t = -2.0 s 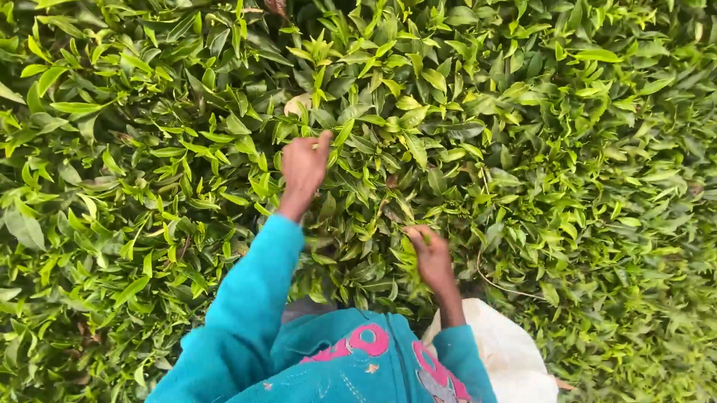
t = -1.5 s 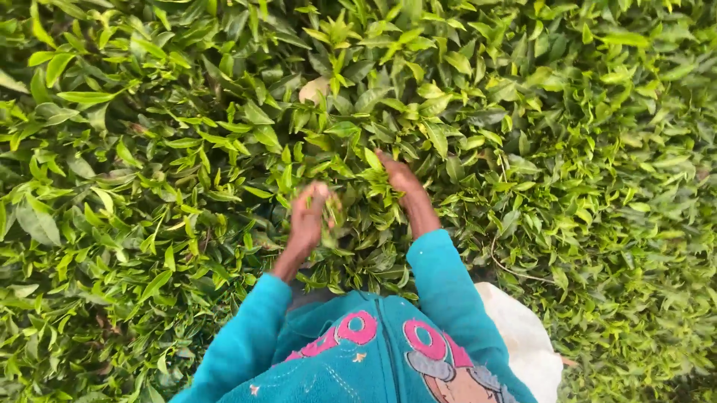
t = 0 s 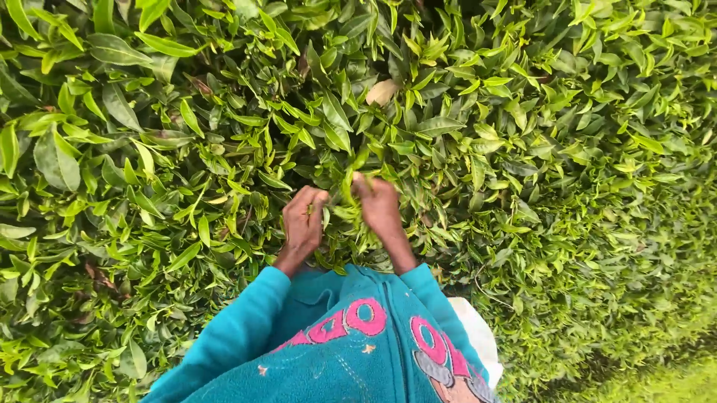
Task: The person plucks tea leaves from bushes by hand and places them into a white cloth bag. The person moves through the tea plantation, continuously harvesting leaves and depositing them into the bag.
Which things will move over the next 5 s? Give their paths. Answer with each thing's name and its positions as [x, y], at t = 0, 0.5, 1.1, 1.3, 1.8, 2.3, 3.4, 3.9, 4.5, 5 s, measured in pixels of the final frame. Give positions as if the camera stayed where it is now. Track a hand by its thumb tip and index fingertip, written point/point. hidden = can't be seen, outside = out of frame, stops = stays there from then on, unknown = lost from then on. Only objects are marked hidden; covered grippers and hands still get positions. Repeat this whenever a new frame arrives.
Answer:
bunch of plucked tea leaves: [350, 208] [364, 210] [369, 196] [359, 197] [364, 222] [387, 246] [345, 263] [364, 310] [369, 304] [349, 292]
bunch of plucked tea leaves: [317, 213] [346, 166] [284, 203] [292, 193] [311, 170] hidden [292, 315] [309, 316] [337, 295] [290, 323]
left hand: [322, 192]/[330, 201] [358, 160]/[359, 169] [288, 194]/[301, 200] [307, 178]/[315, 177] [315, 167]/[322, 175] [300, 230]/[308, 235] [282, 287]/[293, 291] [311, 303]/[316, 305] [328, 265]/[338, 260] [299, 317]/[293, 307]
right hand: [359, 179]/[353, 190] [374, 178]/[370, 183] [376, 164]/[378, 169] [366, 172]/[369, 168] [361, 184]/[355, 170] [379, 199]/[353, 190] [331, 227]/[333, 247] [357, 293]/[362, 299] [365, 274]/[363, 285] [353, 276]/[354, 284]

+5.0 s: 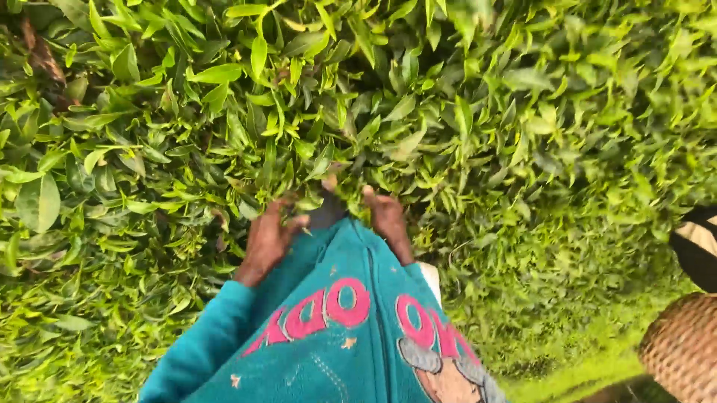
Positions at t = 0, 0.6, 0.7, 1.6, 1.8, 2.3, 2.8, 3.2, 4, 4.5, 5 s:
bunch of plucked tea leaves: [361, 209] [378, 218] [399, 222] [254, 52] [296, 71] [359, 44] [409, 22] [369, 52] [411, 56] outside outside
bunch of plucked tea leaves: [296, 218] [338, 203] [332, 196] [265, 127] [256, 102] [213, 75] outside hidden hidden hidden hidden
left hand: [313, 214]/[301, 202] [350, 196]/[356, 186] [372, 186]/[378, 174] [235, 92]/[247, 86] [225, 65]/[248, 65] [192, 21]/[221, 61] outside outside outside outside outside
right hand: [375, 194]/[367, 204] [380, 200]/[377, 209] [403, 188]/[394, 204] outside/[250, 4] outside/[303, 22] outside/[258, 12] outside [396, 19]/[388, 22] [441, 28]/[437, 35] outside outside

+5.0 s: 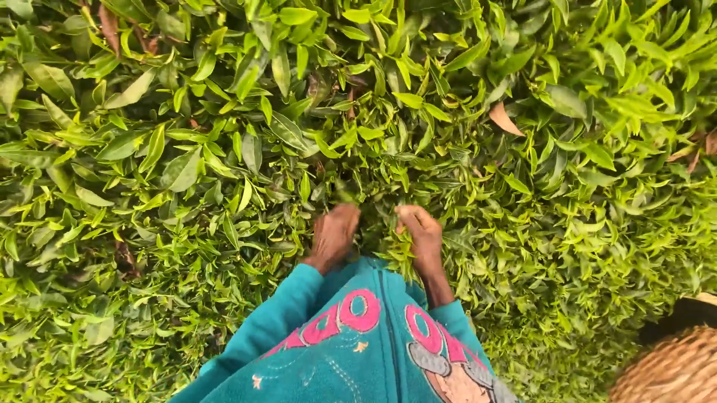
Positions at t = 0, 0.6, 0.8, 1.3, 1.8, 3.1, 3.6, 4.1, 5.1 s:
bunch of plucked tea leaves: [400, 246] [363, 179] [375, 156] [394, 107] [335, 38] [297, 81] [258, 40] [305, 79] outside
bunch of plucked tea leaves: hidden [344, 154] [323, 222] [281, 210] [241, 161] hidden [186, 53] [207, 57] [173, 81]
left hand: [360, 212]/[352, 219] [342, 155]/[345, 132] [353, 193]/[359, 201] [296, 169]/[302, 168] [249, 124]/[255, 119] [253, 109]/[261, 105] [162, 6]/outside outside/[212, 33] [155, 25]/[177, 36]
right hand: [404, 204]/[393, 211] [385, 132]/[370, 146] [405, 112]/[413, 95] [414, 57]/[401, 71] outside/[354, 21] [315, 32]/[309, 33] outside [322, 2]/[306, 19] outside

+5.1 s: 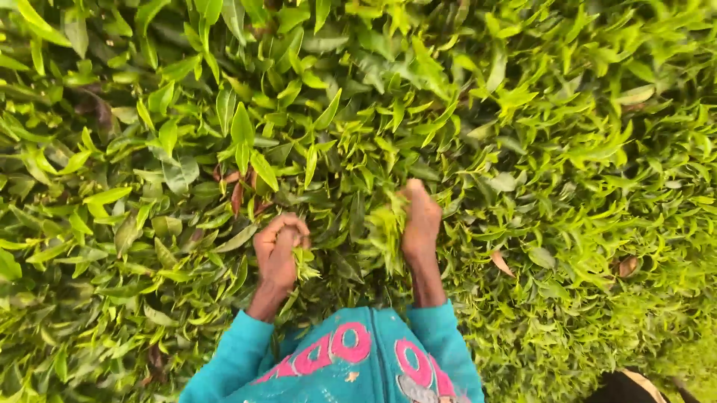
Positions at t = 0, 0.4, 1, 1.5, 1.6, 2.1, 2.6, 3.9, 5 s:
bunch of plucked tea leaves: [389, 227] [368, 191] [362, 147] [388, 155] [400, 155] [406, 118] [406, 126] [385, 54] [330, 88]
bunch of plucked tea leaves: [303, 263] [333, 166] [328, 221] [340, 195] [340, 178] [330, 213] [292, 172] [269, 316] hidden
left hand: [293, 219]/[309, 229] [315, 109]/[339, 125] [295, 188]/[310, 188] [301, 141]/[330, 155] [300, 111]/[336, 130] [295, 171]/[303, 174] [262, 140]/[275, 164] [298, 271]/[315, 247] [195, 27]/outside
right hand: [421, 184]/[393, 198] [388, 138]/[380, 164] [380, 109]/[369, 120] [412, 107]/[401, 114] [424, 114]/[412, 123] [421, 71]/[411, 79] [392, 68]/[392, 85] outside [330, 23]/[317, 13]

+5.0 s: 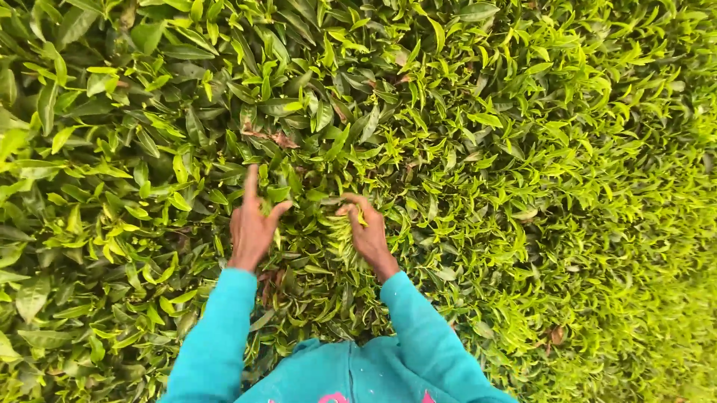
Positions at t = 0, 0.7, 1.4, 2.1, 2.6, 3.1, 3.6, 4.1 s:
bunch of plucked tea leaves: [344, 233] [367, 317] [393, 368] [403, 367] [397, 380] [402, 383] [408, 399] [400, 396]
left hand: [280, 208]/[257, 175] [296, 99]/[296, 114] [271, 77]/[249, 88] [289, 143]/[278, 143] [219, 115]/[211, 124] [191, 177]/[195, 140] [253, 238]/[255, 232] [222, 263]/[230, 262]
right hand: [345, 204]/[338, 196] [351, 271]/[339, 275] [400, 330]/[390, 319] [408, 338]/[401, 331] [404, 344]/[404, 338] [411, 350]/[403, 343] [416, 363]/[408, 361] [413, 377]/[407, 367]

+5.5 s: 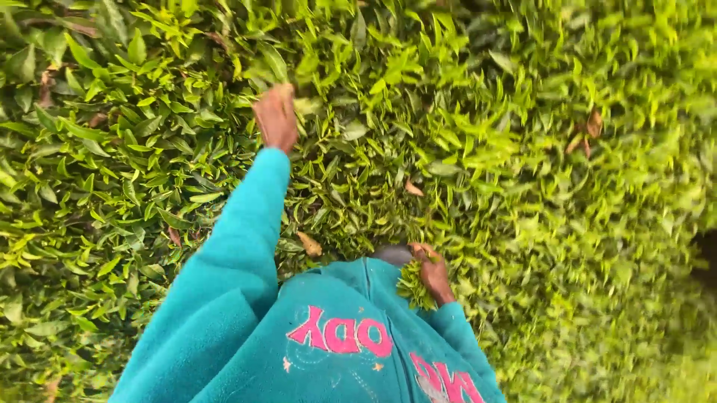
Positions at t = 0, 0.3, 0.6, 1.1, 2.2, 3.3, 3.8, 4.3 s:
bunch of plucked tea leaves: [414, 282] [442, 274] [448, 267] [423, 262] [406, 268] [398, 255] stops
bunch of plucked tea leaves: [300, 110] [298, 109] [335, 175] [266, 123] [240, 54] [299, 57] [334, 43] [331, 51]
left hand: [286, 93]/[293, 112] [283, 94]/[285, 91] [345, 159]/[346, 159] [271, 85]/[268, 104] [216, 28]/[230, 41] [293, 17]/[303, 29] [321, 5]/[325, 19] [335, 22]/[324, 36]
right hand: [414, 246]/[407, 245] [443, 239]/[434, 238] [449, 236]/[440, 235] [428, 233]/[420, 235] [414, 240]/[408, 237] [412, 229]/[404, 231] [412, 225]/[403, 225] [418, 223]/[406, 224]

